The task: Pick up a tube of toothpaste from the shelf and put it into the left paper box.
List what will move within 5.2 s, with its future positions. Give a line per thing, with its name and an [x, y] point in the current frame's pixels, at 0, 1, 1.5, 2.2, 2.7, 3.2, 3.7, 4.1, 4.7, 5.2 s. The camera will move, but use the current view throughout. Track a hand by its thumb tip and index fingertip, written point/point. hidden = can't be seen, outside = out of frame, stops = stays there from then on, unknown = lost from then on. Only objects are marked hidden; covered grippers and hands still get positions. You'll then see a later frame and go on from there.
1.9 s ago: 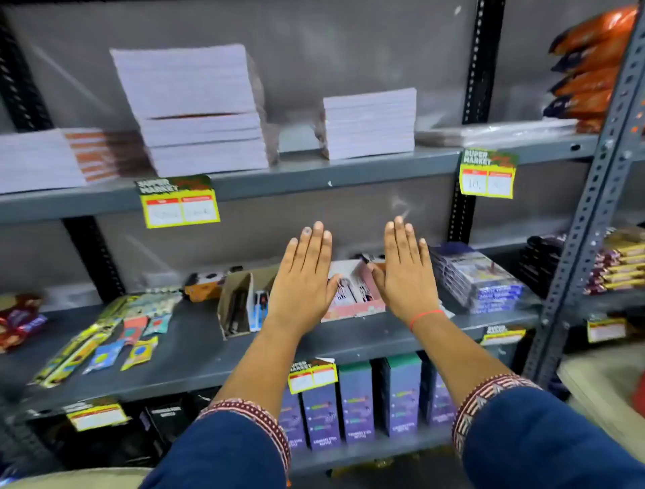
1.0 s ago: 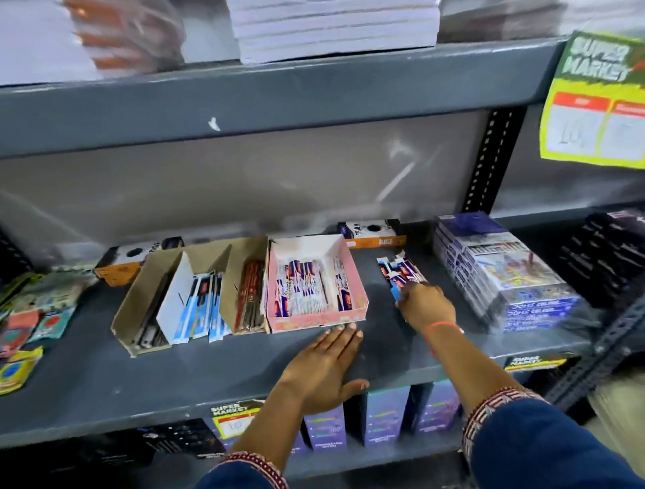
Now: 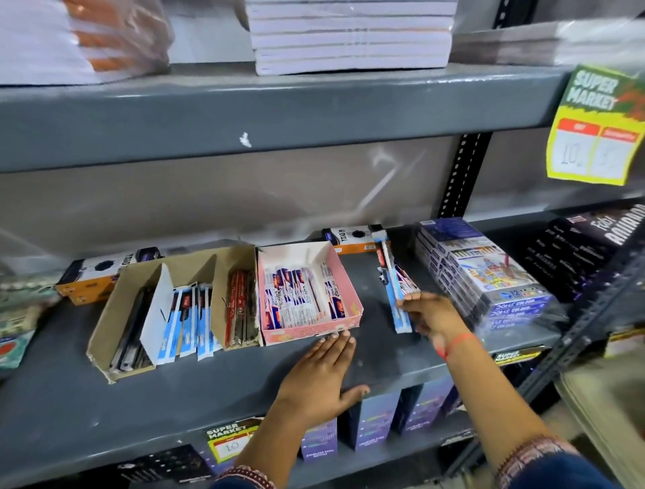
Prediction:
blue Flair packet: [391, 281] [383, 308] [275, 294] [188, 312] [183, 320] stops
blue Flair packet: hidden [398, 297] [398, 297] [398, 297] [398, 297] [398, 297] [398, 297] [398, 297] [398, 297] [392, 285]
left hand: [371, 388]/[357, 329] [368, 380]/[355, 329] [291, 398]/[280, 348] [181, 421]/[201, 360] [201, 414]/[202, 361] [267, 406]/[267, 371] [360, 387]/[345, 332] [352, 374]/[331, 370] [357, 384]/[345, 331] [353, 384]/[341, 334]
right hand: [397, 308]/[406, 303] [382, 336]/[388, 335] [278, 331]/[280, 321] [187, 322]/[185, 316] [186, 313]/[186, 312] [344, 288]/[341, 278] [418, 311]/[423, 301] [406, 306]/[407, 294] [405, 307]/[404, 307] [403, 294]/[407, 292]

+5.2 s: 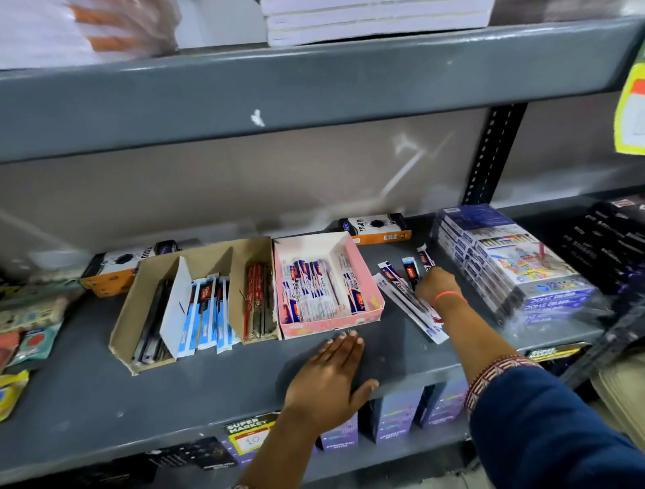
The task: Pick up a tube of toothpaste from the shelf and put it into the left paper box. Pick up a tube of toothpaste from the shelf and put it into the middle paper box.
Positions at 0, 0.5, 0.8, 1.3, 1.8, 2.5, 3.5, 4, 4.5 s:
blue Flair packet: [414, 277] [420, 261] [388, 269] [319, 320] [220, 342] [194, 316] [200, 317] stops
left hand: [376, 381]/[362, 329] [376, 381]/[362, 329] [379, 379]/[359, 330] [336, 394]/[323, 345] [215, 404]/[214, 393] [149, 410]/[148, 393] [207, 414]/[218, 361] [356, 363]/[349, 328] [363, 365]/[357, 325]
right hand: [427, 286]/[430, 284] [420, 267]/[424, 261] [387, 281]/[388, 268] [319, 338]/[319, 333] [231, 347]/[224, 333] [200, 305]/[206, 301] [301, 284]/[291, 277] [425, 298]/[422, 288] [417, 295]/[419, 291]

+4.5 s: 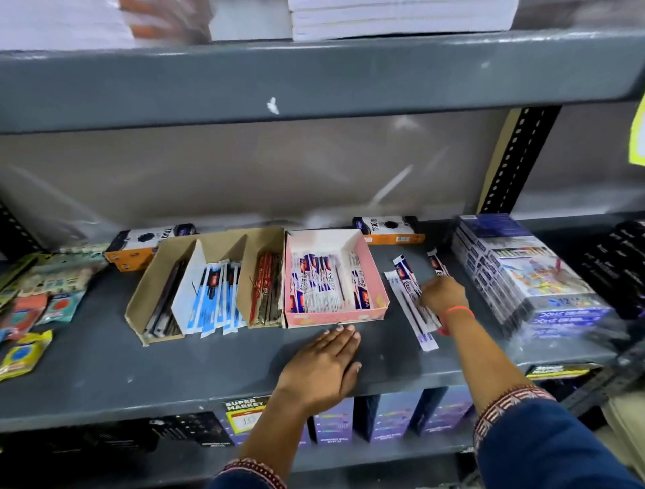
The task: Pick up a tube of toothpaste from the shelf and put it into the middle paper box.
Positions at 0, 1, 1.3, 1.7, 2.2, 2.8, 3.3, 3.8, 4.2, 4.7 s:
white and purple packet: [415, 291] [375, 256] [323, 271] [307, 281] [322, 282] hidden hidden hidden hidden hidden
white and purple packet: [411, 311] [411, 311] [411, 311] [411, 311] [411, 311] [413, 304] [402, 257] [370, 294] [367, 286] [374, 269]
left hand: [361, 360]/[360, 322] [358, 363]/[358, 322] [345, 370]/[342, 357] [346, 359]/[342, 356] [338, 356]/[336, 319] [328, 363]/[331, 319] [325, 368]/[329, 324] [327, 357]/[327, 325] [313, 366]/[312, 357] [307, 363]/[316, 323]
right hand: [424, 299]/[427, 296] [374, 275]/[376, 264] [331, 284]/[334, 271] [321, 286]/[315, 285] [413, 280]/[401, 275] [412, 310]/[416, 305] [397, 273]/[407, 264] [387, 283]/[376, 277] [377, 280]/[386, 241] [393, 263]/[397, 265]

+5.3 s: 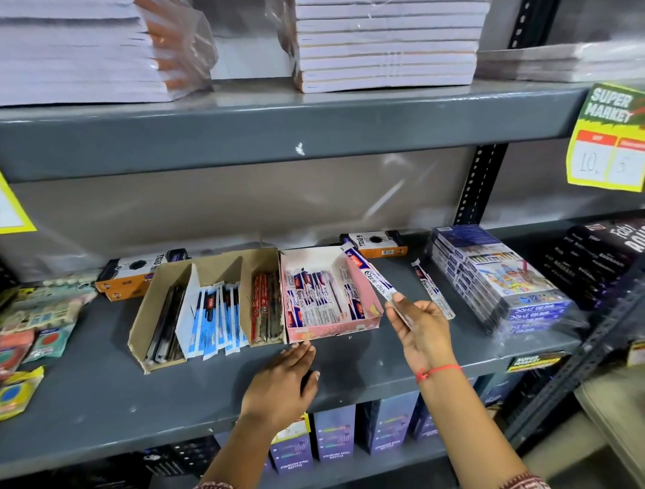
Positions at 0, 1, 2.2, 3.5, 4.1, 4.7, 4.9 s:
white and purple packet: [378, 282] [361, 278] [318, 291] [325, 295] hidden hidden hidden
white and purple packet: [433, 289] [433, 289] [433, 289] [397, 282] [358, 301] [326, 294] [318, 297]
left hand: [317, 369]/[316, 336] [320, 367]/[315, 340] [317, 370]/[313, 350] [316, 378]/[313, 371] [316, 377]/[313, 370] [317, 364]/[316, 334] [319, 364]/[317, 335]
right hand: [392, 298]/[417, 308] [366, 309]/[373, 302] [339, 298]/[330, 295] [400, 314]/[404, 297] [356, 334]/[364, 323] [336, 294]/[330, 295] [330, 294]/[325, 296]

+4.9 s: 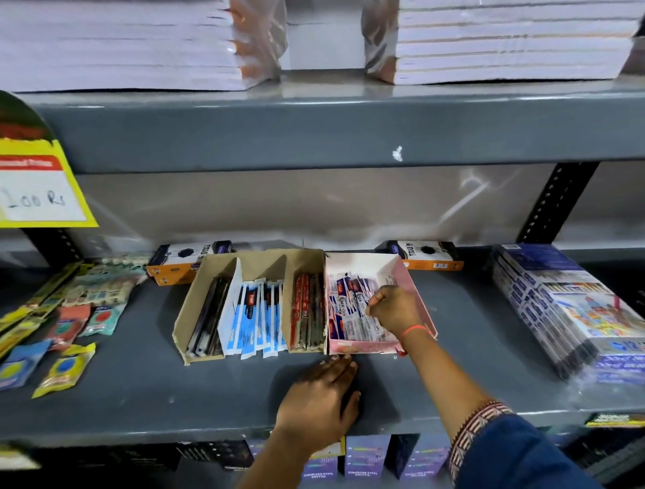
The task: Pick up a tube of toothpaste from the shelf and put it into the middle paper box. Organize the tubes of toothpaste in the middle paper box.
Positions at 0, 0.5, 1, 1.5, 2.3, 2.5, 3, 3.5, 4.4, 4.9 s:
white and purple packet: [336, 315] [336, 315] [336, 315] [336, 315] [336, 315] [339, 314] [335, 311] [337, 309] [404, 260] [391, 302]
left hand: [363, 386]/[361, 351] [352, 381]/[351, 351] [325, 386]/[322, 347] [325, 391]/[318, 374] [322, 390]/[320, 349] [326, 386]/[322, 360] [325, 396]/[320, 385] [325, 399]/[321, 390] [327, 382]/[320, 346] [325, 391]/[320, 348]
right hand: [377, 306]/[371, 308] [344, 321]/[348, 318] [348, 321]/[345, 320] [340, 319]/[341, 318] [348, 320]/[345, 321] [353, 320]/[349, 332] [342, 312]/[343, 312] [340, 315]/[342, 325] [417, 279]/[432, 273] [404, 267]/[412, 262]

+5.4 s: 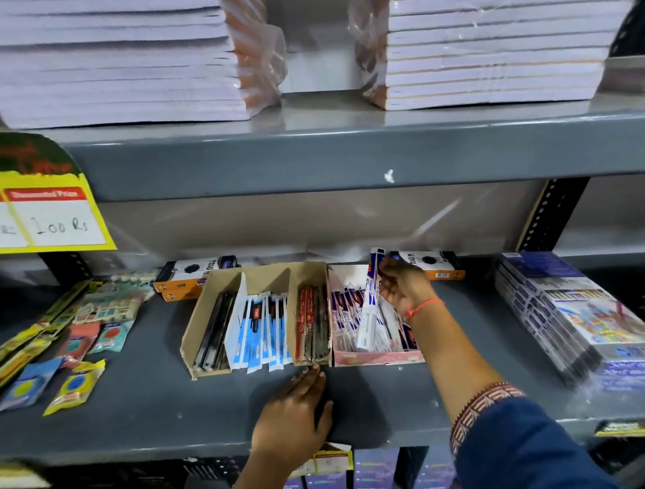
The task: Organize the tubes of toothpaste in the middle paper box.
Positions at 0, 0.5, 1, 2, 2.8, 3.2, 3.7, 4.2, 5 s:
white and purple packet: [370, 299] [341, 316] stops
white and purple packet: [405, 329] [405, 329] [405, 329] [399, 317] [401, 266] [395, 301] [405, 298] [408, 297] [399, 318]
left hand: [335, 391]/[326, 359] [331, 412]/[326, 395] [331, 398]/[328, 392] [326, 389]/[326, 390] [332, 408]/[328, 396] [332, 410]/[328, 398] [330, 397]/[325, 391] [331, 396]/[324, 392] [331, 410]/[326, 390]
right hand: [381, 274]/[383, 265] [340, 291]/[338, 295] [422, 302]/[418, 300] [407, 318]/[406, 317] [428, 291]/[412, 293] [421, 287]/[416, 279] [402, 285]/[399, 268] [406, 287]/[402, 274] [401, 292]/[398, 282]

